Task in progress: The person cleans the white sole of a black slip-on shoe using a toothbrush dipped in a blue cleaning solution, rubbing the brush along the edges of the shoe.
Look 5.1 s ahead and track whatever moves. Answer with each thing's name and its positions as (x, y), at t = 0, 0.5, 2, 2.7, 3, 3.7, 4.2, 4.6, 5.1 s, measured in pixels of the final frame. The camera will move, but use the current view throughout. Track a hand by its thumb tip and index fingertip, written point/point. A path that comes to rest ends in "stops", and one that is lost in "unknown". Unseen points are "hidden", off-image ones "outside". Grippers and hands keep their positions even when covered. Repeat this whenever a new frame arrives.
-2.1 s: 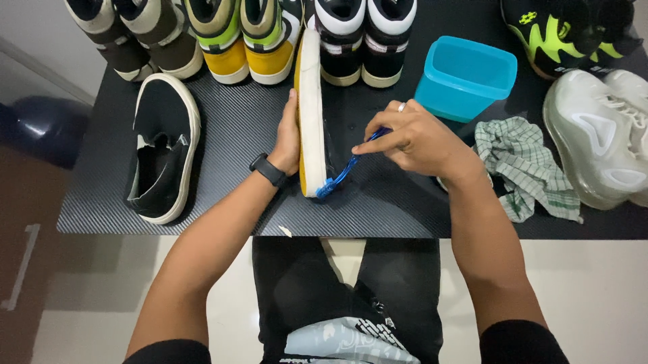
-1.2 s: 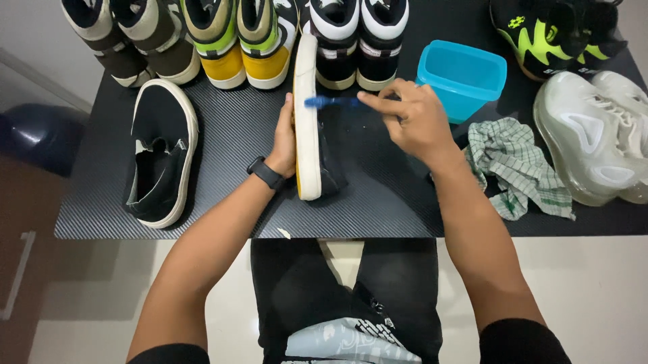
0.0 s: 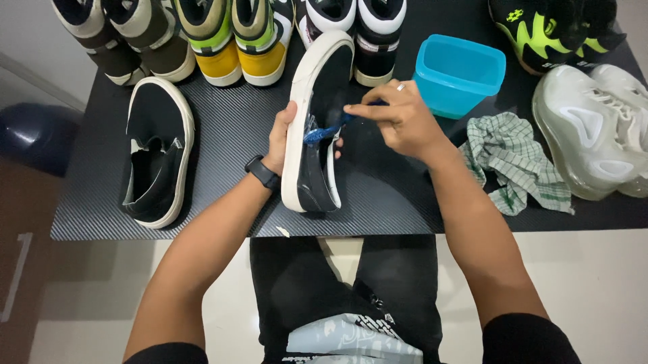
blue toothbrush: (342, 121) (341, 118) (342, 110) (345, 93) (342, 96) (366, 60) (367, 58) (367, 61) (355, 74)
left hand: (292, 101)/(334, 111) (282, 92)/(333, 109) (289, 95)/(342, 112) (287, 98)/(346, 106) (287, 99)/(348, 111) (282, 96)/(348, 111) stops
right hand: (377, 108)/(348, 114) (375, 110)/(348, 111) (380, 102)/(350, 101) (375, 100)/(355, 92) (373, 102)/(351, 93) (392, 82)/(378, 65) (388, 83)/(380, 67) (393, 82)/(381, 64) (387, 87)/(372, 72)

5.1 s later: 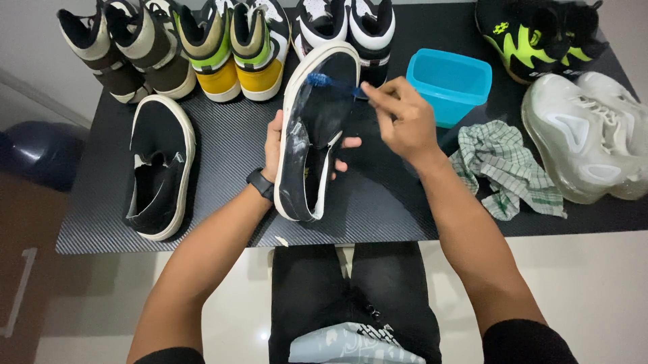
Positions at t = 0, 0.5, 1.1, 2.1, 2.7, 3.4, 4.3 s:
black slip-on shoe with white sole: (314, 131) (314, 133) (311, 131) (313, 132) (313, 135) (295, 117) (295, 114)
blue toothbrush: (347, 89) (343, 96) (355, 73) (350, 85) (330, 129) (329, 135) (333, 139)
left hand: (278, 112)/(345, 126) (277, 112)/(344, 126) (272, 114)/(341, 124) (273, 113)/(342, 123) (278, 113)/(343, 127) (260, 106)/(315, 99) (265, 104)/(315, 102)
right hand: (378, 100)/(363, 87) (369, 107)/(354, 95) (382, 98)/(369, 78) (382, 98)/(365, 83) (360, 125)/(345, 121) (356, 129)/(345, 128) (365, 123)/(343, 126)

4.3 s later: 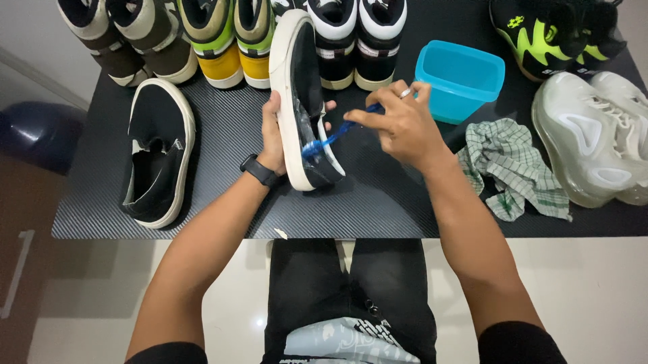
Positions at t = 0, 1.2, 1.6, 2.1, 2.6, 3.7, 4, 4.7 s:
black slip-on shoe with white sole: (302, 103) (303, 104) (302, 104) (302, 104) (303, 101) (314, 106) (329, 115) (326, 114)
blue toothbrush: (340, 130) (343, 158) (342, 162) (341, 148) (339, 123) (340, 104) (356, 90) (356, 83)
left hand: (271, 91)/(322, 91) (285, 91)/(317, 102) (286, 90)/(315, 103) (284, 90)/(315, 102) (277, 87)/(319, 88) (280, 85)/(332, 93) (302, 101)/(347, 119) (297, 104)/(343, 109)
right hand: (374, 115)/(351, 117) (371, 140)/(357, 143) (363, 146)/(352, 149) (361, 136)/(350, 136) (365, 115)/(353, 117) (369, 107)/(354, 100) (384, 98)/(368, 84) (387, 94)/(368, 82)

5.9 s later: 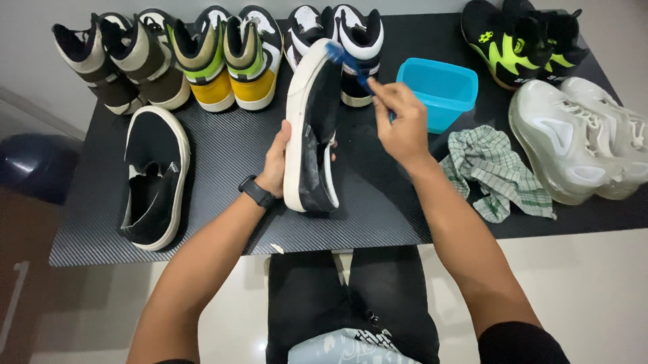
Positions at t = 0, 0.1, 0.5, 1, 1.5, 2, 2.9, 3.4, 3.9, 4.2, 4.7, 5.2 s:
black slip-on shoe with white sole: (312, 127) (313, 129) (312, 132) (313, 133) (310, 133) (309, 132) (313, 143) (313, 147) stops
blue toothbrush: (357, 73) (349, 82) (358, 75) (346, 81) (337, 96) (331, 106) (334, 102) stops
left hand: (285, 120)/(324, 125) (288, 121)/(325, 130) (292, 129)/(330, 153) (292, 127)/(328, 152) (291, 134)/(316, 130) (288, 132)/(327, 138) (295, 128)/(321, 152) (300, 130)/(315, 149) (299, 125)/(320, 147) (302, 128)/(323, 148) (306, 131)/(327, 153) (303, 129)/(325, 153)
right hand: (379, 97)/(369, 81) (372, 102)/(361, 86) (381, 99)/(370, 83) (373, 102)/(359, 88) (367, 110)/(350, 96) (359, 115)/(343, 106) (362, 113)/(345, 102) (358, 117)/(344, 103) (357, 118)/(343, 106) (361, 117)/(344, 103) stops

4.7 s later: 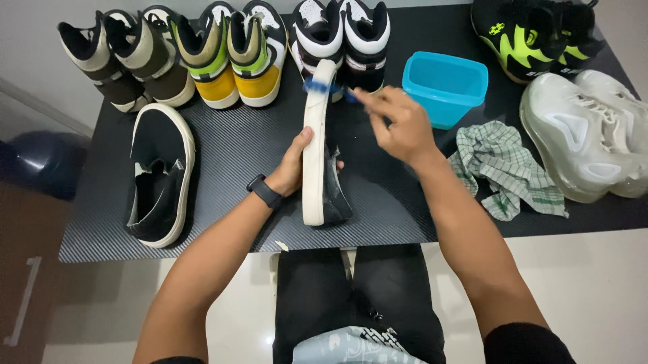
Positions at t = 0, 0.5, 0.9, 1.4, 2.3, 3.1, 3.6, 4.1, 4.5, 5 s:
black slip-on shoe with white sole: (320, 145) (320, 145) (320, 145) (319, 144) (319, 144) (320, 143) (319, 144) (319, 145) (318, 144) (308, 137)
left hand: (311, 125)/(332, 148) (308, 123)/(330, 148) (309, 124)/(330, 147) (307, 122)/(329, 148) (308, 124)/(331, 145) (308, 123)/(328, 148) (305, 121)/(329, 151) (304, 122)/(330, 151) (301, 123)/(325, 152) (283, 121)/(317, 143)

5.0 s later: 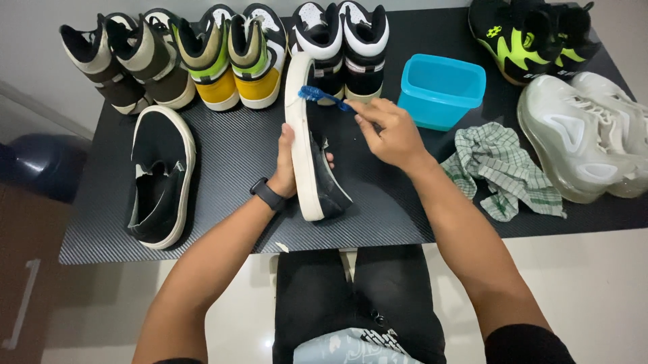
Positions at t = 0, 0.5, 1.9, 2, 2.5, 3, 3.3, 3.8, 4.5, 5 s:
blue toothbrush: (337, 102) (344, 97) (333, 109) (335, 107) (335, 106) (331, 110) (334, 113) (330, 121) (331, 150) (336, 166)
left hand: (283, 124)/(316, 145) (291, 123)/(318, 142) (292, 121)/(317, 140) (292, 118)/(316, 139) (293, 122)/(316, 139) (294, 120)/(318, 138) (292, 120)/(319, 137) (286, 117)/(315, 138) (286, 114)/(315, 127) (289, 116)/(317, 133)
right hand: (358, 116)/(349, 105) (365, 112)/(354, 101) (355, 122)/(344, 111) (355, 120)/(346, 110) (362, 116)/(348, 105) (361, 120)/(339, 111) (364, 122)/(342, 113) (361, 127)/(339, 120) (358, 142)/(335, 145) (365, 156)/(343, 159)

